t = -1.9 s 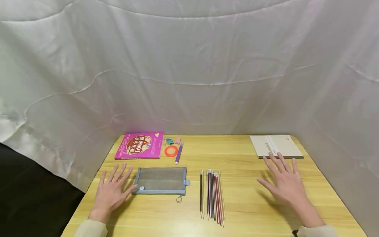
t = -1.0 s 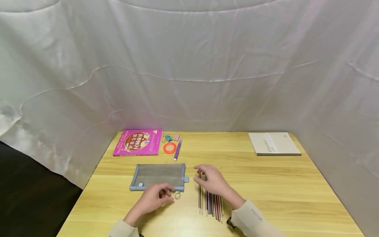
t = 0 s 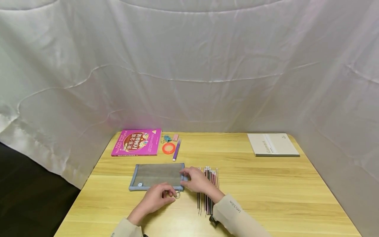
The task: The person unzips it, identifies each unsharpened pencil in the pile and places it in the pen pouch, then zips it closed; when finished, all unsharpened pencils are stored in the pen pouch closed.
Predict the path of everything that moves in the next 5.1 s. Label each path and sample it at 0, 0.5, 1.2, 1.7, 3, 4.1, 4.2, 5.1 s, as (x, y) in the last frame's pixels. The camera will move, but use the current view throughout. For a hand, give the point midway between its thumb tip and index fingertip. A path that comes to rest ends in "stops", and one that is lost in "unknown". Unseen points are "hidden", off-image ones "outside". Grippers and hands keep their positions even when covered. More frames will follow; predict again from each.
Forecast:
blue-trimmed mesh pen pouch: (158, 177) (157, 176) (157, 176) (157, 177) (158, 179) (163, 178) (163, 178) (166, 176)
left hand: (177, 199) (177, 199) (177, 194) (177, 195) (174, 196) (159, 194) (157, 193) (136, 190)
right hand: (181, 178) (181, 178) (180, 180) (181, 180) (183, 183) (187, 181) (188, 181) (192, 179)

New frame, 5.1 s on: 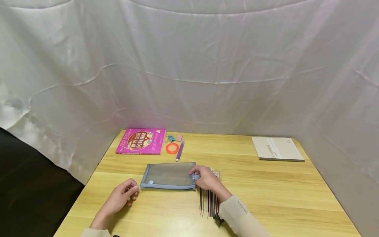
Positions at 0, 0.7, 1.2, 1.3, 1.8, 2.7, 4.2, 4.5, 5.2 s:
blue-trimmed mesh pen pouch: (169, 176) (170, 176) (170, 175) (170, 175) (171, 176) (170, 176) (168, 177) (168, 181) (169, 185)
left hand: (139, 188) (137, 188) (137, 188) (137, 188) (141, 188) (169, 181) (168, 184) (169, 185) (170, 186)
right hand: (194, 179) (195, 179) (195, 179) (195, 179) (195, 179) (193, 180) (201, 171) (214, 170) (224, 178)

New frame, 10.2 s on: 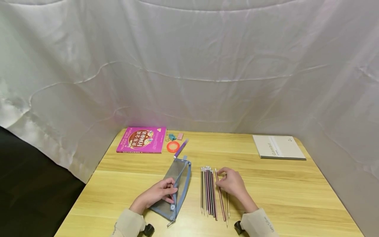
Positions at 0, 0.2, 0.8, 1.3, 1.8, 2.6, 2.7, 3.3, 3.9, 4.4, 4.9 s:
red striped unsharpened pencil: (220, 194) (221, 192) (219, 185) (213, 182) (201, 180) (192, 184) (191, 184) (188, 184) (184, 183) (182, 180) hidden
left hand: (178, 190) (177, 190) (179, 190) (179, 189) (179, 189) (182, 186) (182, 186) (183, 186) (181, 183) (181, 181) (180, 180)
right hand: (219, 178) (220, 175) (222, 167) (219, 163) (208, 162) (197, 166) (194, 167) (190, 168) (202, 166) (217, 176) (216, 178)

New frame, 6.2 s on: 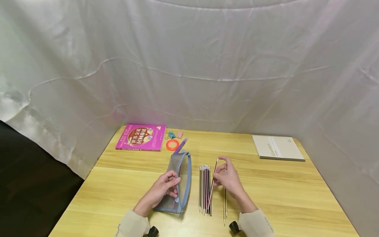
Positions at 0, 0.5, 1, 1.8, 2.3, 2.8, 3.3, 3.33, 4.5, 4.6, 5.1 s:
red striped unsharpened pencil: (213, 184) (208, 177) (199, 177) (190, 177) (189, 176) hidden hidden hidden hidden hidden hidden
right hand: (217, 167) (216, 163) (207, 164) (196, 168) (193, 168) (192, 168) (196, 167) (197, 166) (211, 174) stops

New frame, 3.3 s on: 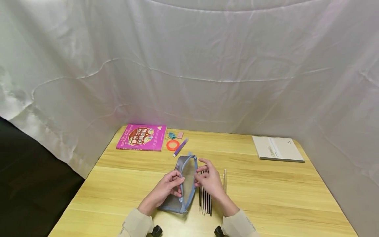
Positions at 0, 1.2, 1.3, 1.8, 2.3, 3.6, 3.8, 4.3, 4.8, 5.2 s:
black striped unsharpened pencil: (210, 203) (210, 203) (210, 203) (211, 191) (212, 192) (215, 189) (214, 185) (211, 181) (207, 179) (204, 177)
right hand: (198, 167) (211, 175) (211, 175) (211, 175) (210, 176) (212, 171) (212, 169) (211, 165) (208, 162) (206, 162)

